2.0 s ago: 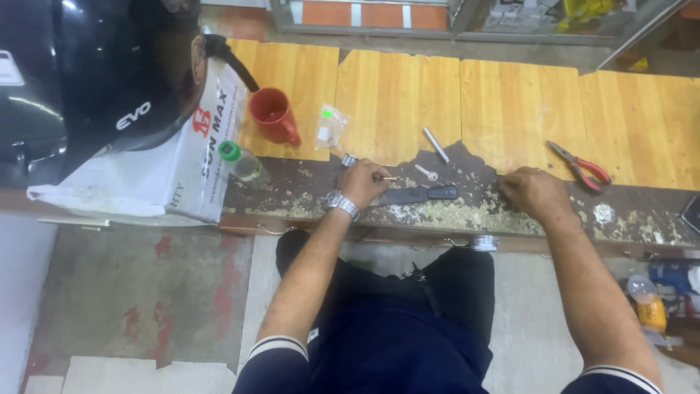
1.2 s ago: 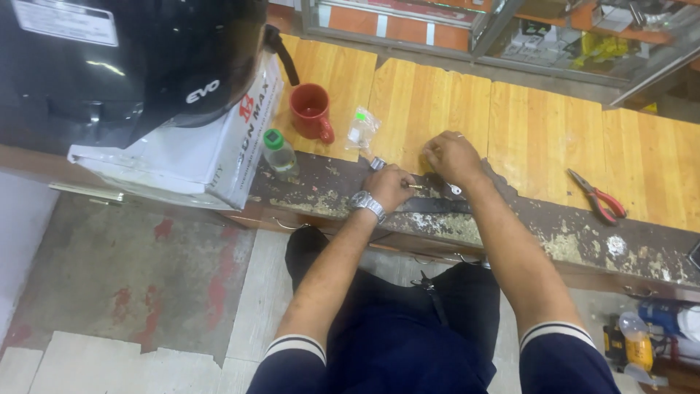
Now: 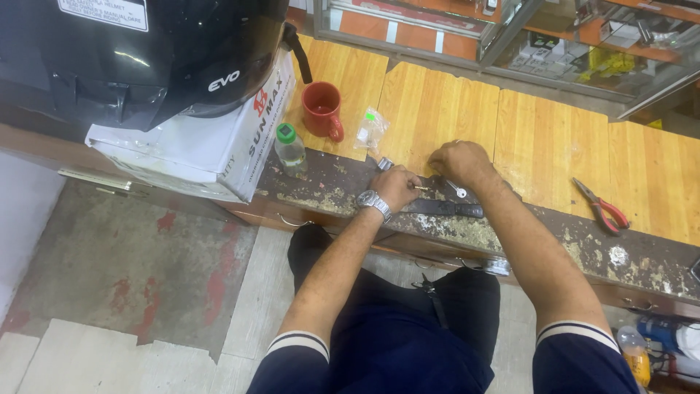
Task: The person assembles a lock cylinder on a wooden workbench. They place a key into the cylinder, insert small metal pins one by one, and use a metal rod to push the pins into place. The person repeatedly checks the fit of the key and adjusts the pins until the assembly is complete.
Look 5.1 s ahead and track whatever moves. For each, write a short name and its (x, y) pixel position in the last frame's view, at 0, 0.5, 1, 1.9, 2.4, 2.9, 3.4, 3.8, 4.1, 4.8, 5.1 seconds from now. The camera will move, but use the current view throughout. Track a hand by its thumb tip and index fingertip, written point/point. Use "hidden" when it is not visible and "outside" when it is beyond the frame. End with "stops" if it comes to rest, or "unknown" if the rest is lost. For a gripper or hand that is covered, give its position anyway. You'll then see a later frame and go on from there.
right hand: (434, 169)/(433, 166) (433, 168)/(435, 163) (433, 166)/(436, 166) (443, 176)/(440, 181) (445, 193)/(445, 193) (500, 200)/(504, 197) (514, 209)/(513, 204) (511, 200)/(507, 197) (509, 201)/(508, 200) (506, 206)/(506, 203) (500, 203)/(500, 199)

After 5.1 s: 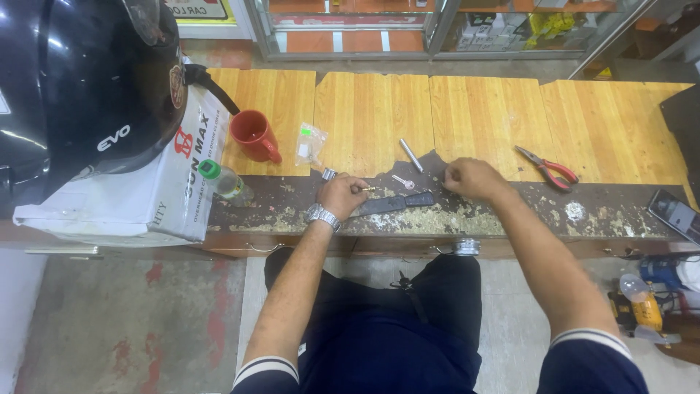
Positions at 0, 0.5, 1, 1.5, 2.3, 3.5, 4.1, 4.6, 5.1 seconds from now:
brass lock cylinder plug: (367, 188) (366, 188) (368, 193) (362, 200) stops
left hand: (366, 197)/(368, 190) (370, 197)/(367, 191) (371, 201)/(368, 194) (365, 207)/(360, 200) stops
right hand: (446, 188)/(447, 184) (443, 195)/(439, 198) (428, 194)/(426, 196) (419, 200)/(421, 197) (423, 198)/(420, 193) (405, 208)/(404, 204) (423, 201)/(418, 210) (428, 210)/(423, 217) (421, 218)/(416, 216)

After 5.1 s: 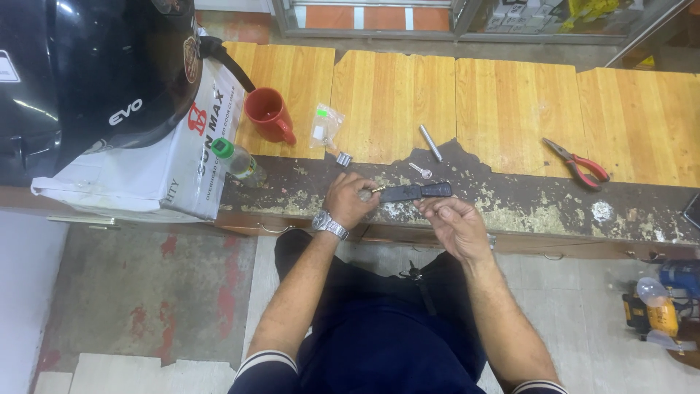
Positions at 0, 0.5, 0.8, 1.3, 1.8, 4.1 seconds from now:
brass lock cylinder plug: (377, 189) (378, 189) (377, 189) (379, 180) (382, 165) (386, 166)
left hand: (379, 196)/(374, 189) (378, 195)/(374, 189) (378, 196)/(375, 189) (380, 188)/(379, 180) (380, 174)/(383, 166) (661, 292)/(657, 298)

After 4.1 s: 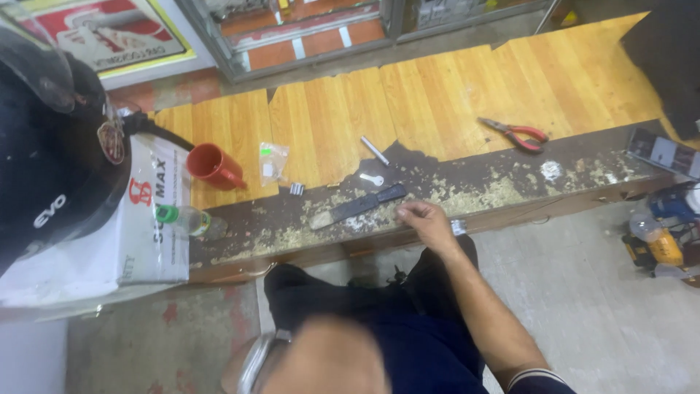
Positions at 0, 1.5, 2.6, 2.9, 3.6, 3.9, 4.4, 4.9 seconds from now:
left hand: (498, 269)/(493, 275) (372, 262)/(377, 259) (359, 265)/(365, 255) (359, 267)/(365, 256) (361, 270)/(367, 256) (359, 269)/(366, 256) (352, 269)/(358, 253) (357, 266)/(363, 251)
right hand: (400, 221)/(397, 218) (372, 267)/(368, 250) (368, 260)/(366, 258) (369, 260)/(367, 259) (370, 262)/(368, 260) (371, 261)/(370, 260) stops

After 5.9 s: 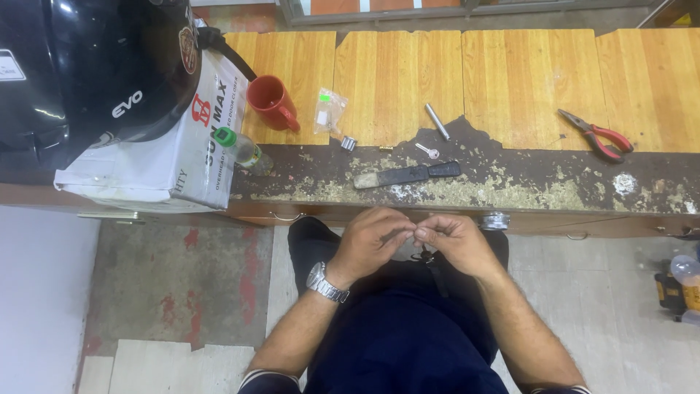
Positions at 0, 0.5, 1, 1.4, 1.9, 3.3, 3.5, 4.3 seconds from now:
left hand: (410, 232)/(416, 227) (404, 226)/(408, 227) (401, 223)/(406, 227) (401, 223)/(406, 228) (397, 198)/(406, 197) (398, 210)/(402, 220) (400, 214)/(401, 222) (353, 171)/(353, 164)
right hand: (416, 232)/(412, 233) (414, 227)/(413, 220) (406, 228)/(404, 223) (406, 227)/(404, 220) (405, 202)/(401, 197) (404, 216)/(398, 209) (406, 220)/(399, 213) (404, 164)/(404, 159)

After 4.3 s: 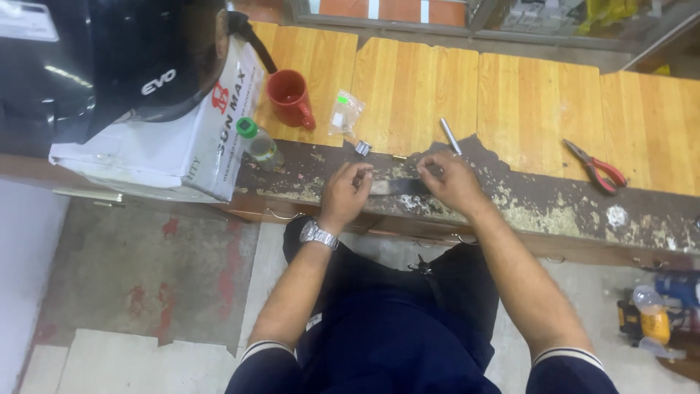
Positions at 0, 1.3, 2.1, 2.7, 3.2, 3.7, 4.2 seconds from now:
left hand: (370, 177)/(370, 170) (366, 171)/(365, 163) (367, 173)/(365, 165) (394, 171)/(391, 157) (393, 162)/(397, 156) (395, 165)/(397, 158) (401, 165)/(403, 158)
right hand: (420, 176)/(420, 171) (401, 157)/(401, 153) (402, 159)/(402, 155) (401, 161)/(400, 156) (400, 163)/(398, 157) (465, 146)/(465, 136) (474, 169)/(475, 162)

